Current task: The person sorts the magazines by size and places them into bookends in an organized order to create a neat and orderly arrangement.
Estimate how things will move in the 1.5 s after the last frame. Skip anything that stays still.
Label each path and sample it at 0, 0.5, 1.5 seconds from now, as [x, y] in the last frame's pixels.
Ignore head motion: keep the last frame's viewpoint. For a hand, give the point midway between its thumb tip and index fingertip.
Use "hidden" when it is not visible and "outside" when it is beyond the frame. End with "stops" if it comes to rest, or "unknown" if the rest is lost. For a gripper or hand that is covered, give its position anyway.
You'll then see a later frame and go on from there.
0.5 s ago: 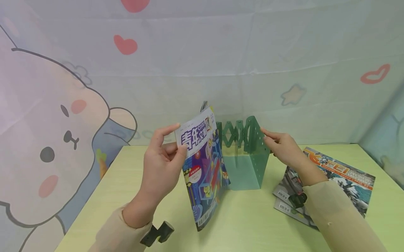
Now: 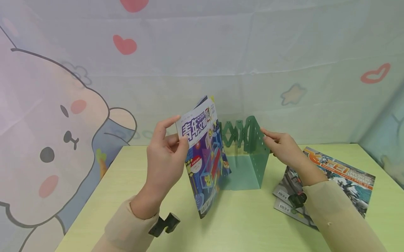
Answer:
purple illustrated magazine with white title band: [204, 155] [204, 146] [204, 143]
left hand: [183, 127] [182, 115] [187, 106]

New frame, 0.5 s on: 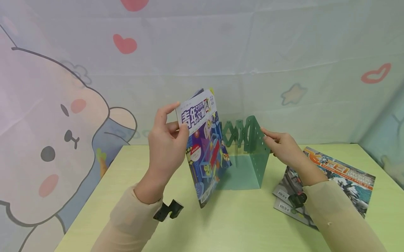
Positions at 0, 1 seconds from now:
left hand: [182, 115] [187, 106]

